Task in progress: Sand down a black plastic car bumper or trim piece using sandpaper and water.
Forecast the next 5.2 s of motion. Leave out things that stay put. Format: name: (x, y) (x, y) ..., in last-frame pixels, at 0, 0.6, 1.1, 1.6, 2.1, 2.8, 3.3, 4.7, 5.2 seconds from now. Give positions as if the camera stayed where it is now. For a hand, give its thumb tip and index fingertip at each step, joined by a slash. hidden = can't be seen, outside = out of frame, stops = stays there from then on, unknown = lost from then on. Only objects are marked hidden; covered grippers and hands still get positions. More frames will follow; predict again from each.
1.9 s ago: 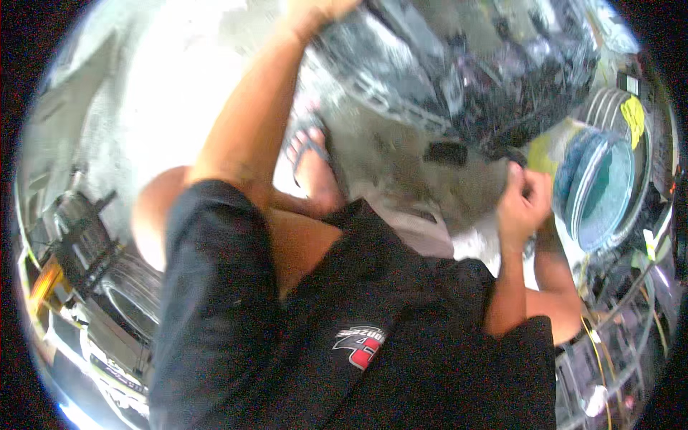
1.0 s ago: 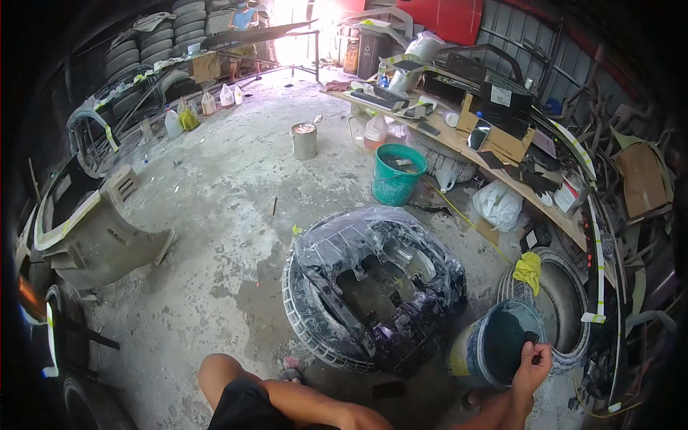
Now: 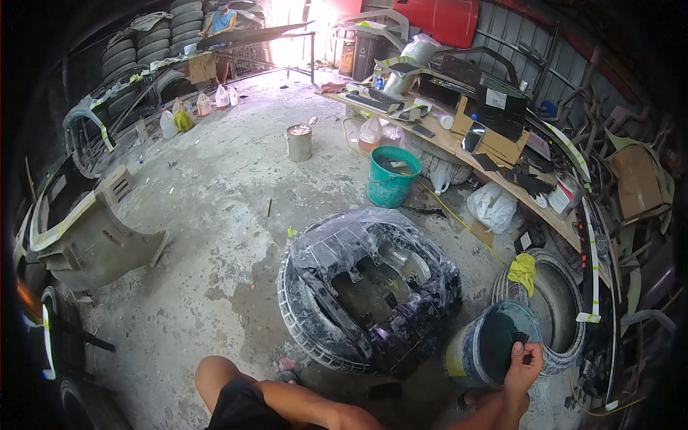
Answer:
folded dark sandpaper: (521, 342) (522, 345) (441, 339) (420, 336) (416, 338) (402, 322) (404, 326) stops
left hand: outside outside (434, 333)/(437, 329) (404, 306)/(404, 310) (392, 302)/(395, 299) (393, 305)/(397, 295) (392, 313)/(396, 302) stops
right hand: (518, 344)/(520, 354) (518, 345)/(521, 356) (431, 346)/(446, 329) (422, 339)/(433, 321) (416, 348)/(418, 329) (428, 358)/(418, 331) (425, 353)/(414, 334) (427, 361)/(415, 340) (436, 362)/(422, 338)

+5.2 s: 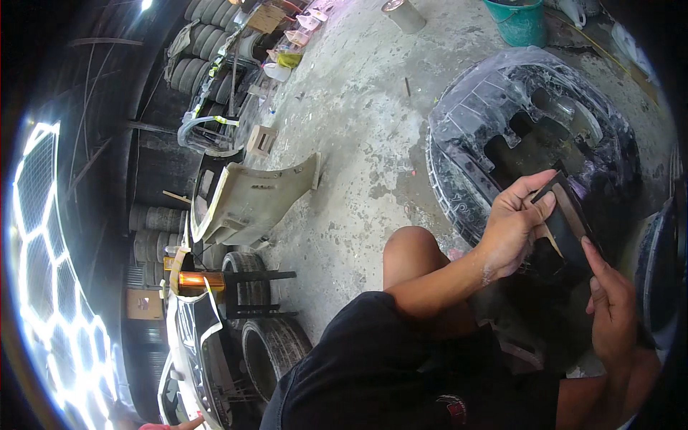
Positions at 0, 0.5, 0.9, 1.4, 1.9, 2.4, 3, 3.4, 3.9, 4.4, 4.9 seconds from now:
folded dark sandpaper: (568, 218) (573, 221) (573, 221) (568, 227) (569, 230) (588, 238) (591, 256) (592, 256) (594, 256) (598, 271) (521, 318)
left hand: (551, 195)/(553, 170) (557, 204)/(559, 174) (562, 210)/(566, 181) (558, 207)/(560, 186) (559, 226)/(559, 214) (571, 225)/(570, 209) (576, 239)/(571, 236) (576, 239)/(571, 236) (582, 247)/(581, 238) (558, 190)/(570, 204) (556, 193)/(567, 210)
right hand: (599, 283)/(587, 239) (598, 281)/(584, 242) (596, 280)/(585, 245) (584, 287)/(581, 235) (574, 268)/(573, 235) (596, 252)/(595, 239) (584, 275)/(586, 261) (586, 265)/(583, 267) (589, 265)/(586, 267) (599, 292)/(603, 271) (535, 330)/(530, 311)

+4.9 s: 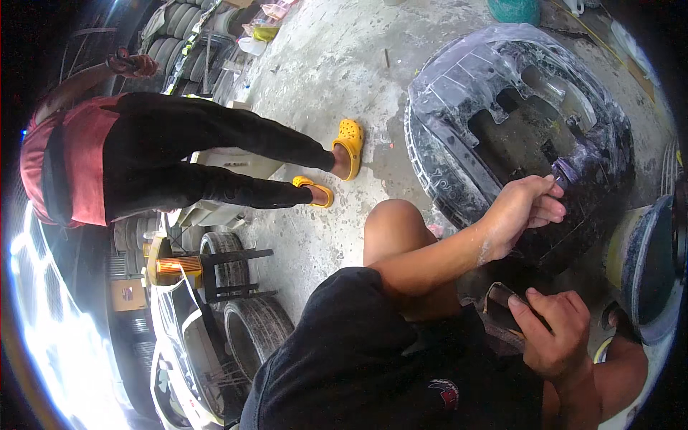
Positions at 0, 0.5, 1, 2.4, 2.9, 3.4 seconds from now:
black plastic car trim piece: (523, 124) (523, 124) (523, 124) (523, 124) (535, 137) (532, 152)
folded dark sandpaper: (507, 309) (514, 298) (522, 284) (540, 244) (558, 258) (524, 264)
left hand: (547, 175)/(558, 194) (549, 179)/(556, 197) (547, 180)/(553, 191) (528, 162)/(539, 170) (465, 114)/(460, 105) (445, 121)/(452, 121)
right hand: (522, 321)/(518, 302) (533, 319)/(520, 301) (533, 302)/(528, 284) (559, 271)/(547, 245) (562, 283)/(563, 264) (529, 283)/(529, 263)

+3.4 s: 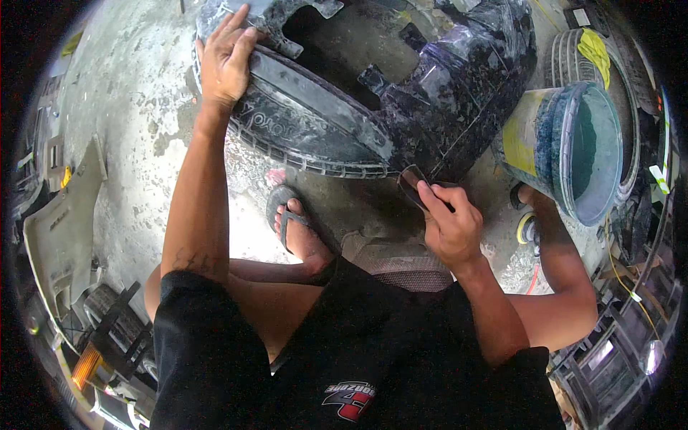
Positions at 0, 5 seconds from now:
black plastic car trim piece: (382, 48) (464, 96)
folded dark sandpaper: (416, 186) (425, 170)
left hand: (250, 35)/(261, 34) (248, 96)/(239, 95)

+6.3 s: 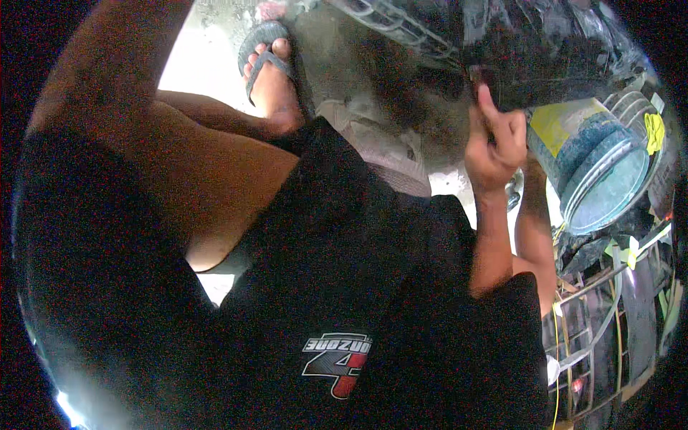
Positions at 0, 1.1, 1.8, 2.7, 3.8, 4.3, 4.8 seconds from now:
black plastic car trim piece: (532, 43) (528, 46) outside hidden hidden outside outside
folded dark sandpaper: (480, 84) (474, 78) (525, 116) (602, 235) (546, 114) (568, 123) (560, 124)
right hand: (470, 110)/(481, 89) (466, 104)/(475, 81) (510, 119)/(523, 107) (600, 241)/(596, 224) (540, 114)/(553, 109) (568, 119)/(573, 121) (558, 114)/(559, 116)

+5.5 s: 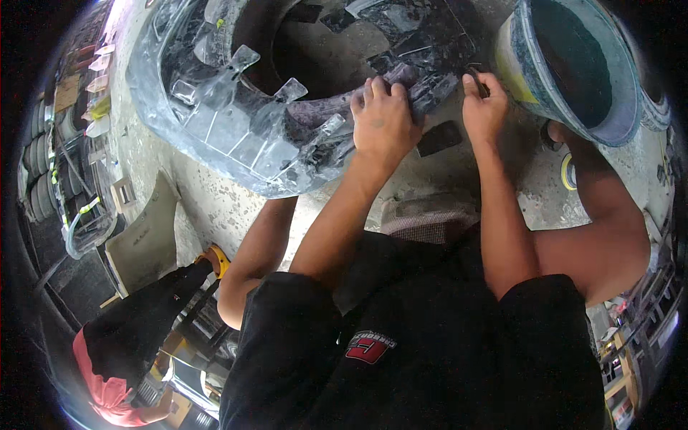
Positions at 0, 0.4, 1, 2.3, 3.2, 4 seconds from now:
black plastic car trim piece: (306, 64) (314, 62) (321, 62) (313, 69) (319, 62) (323, 59)
right hand: (465, 76)/(472, 78) (469, 79)/(473, 80) (467, 88)/(467, 80) (461, 75)/(470, 81) (460, 92)/(470, 77) (473, 80)/(476, 72)

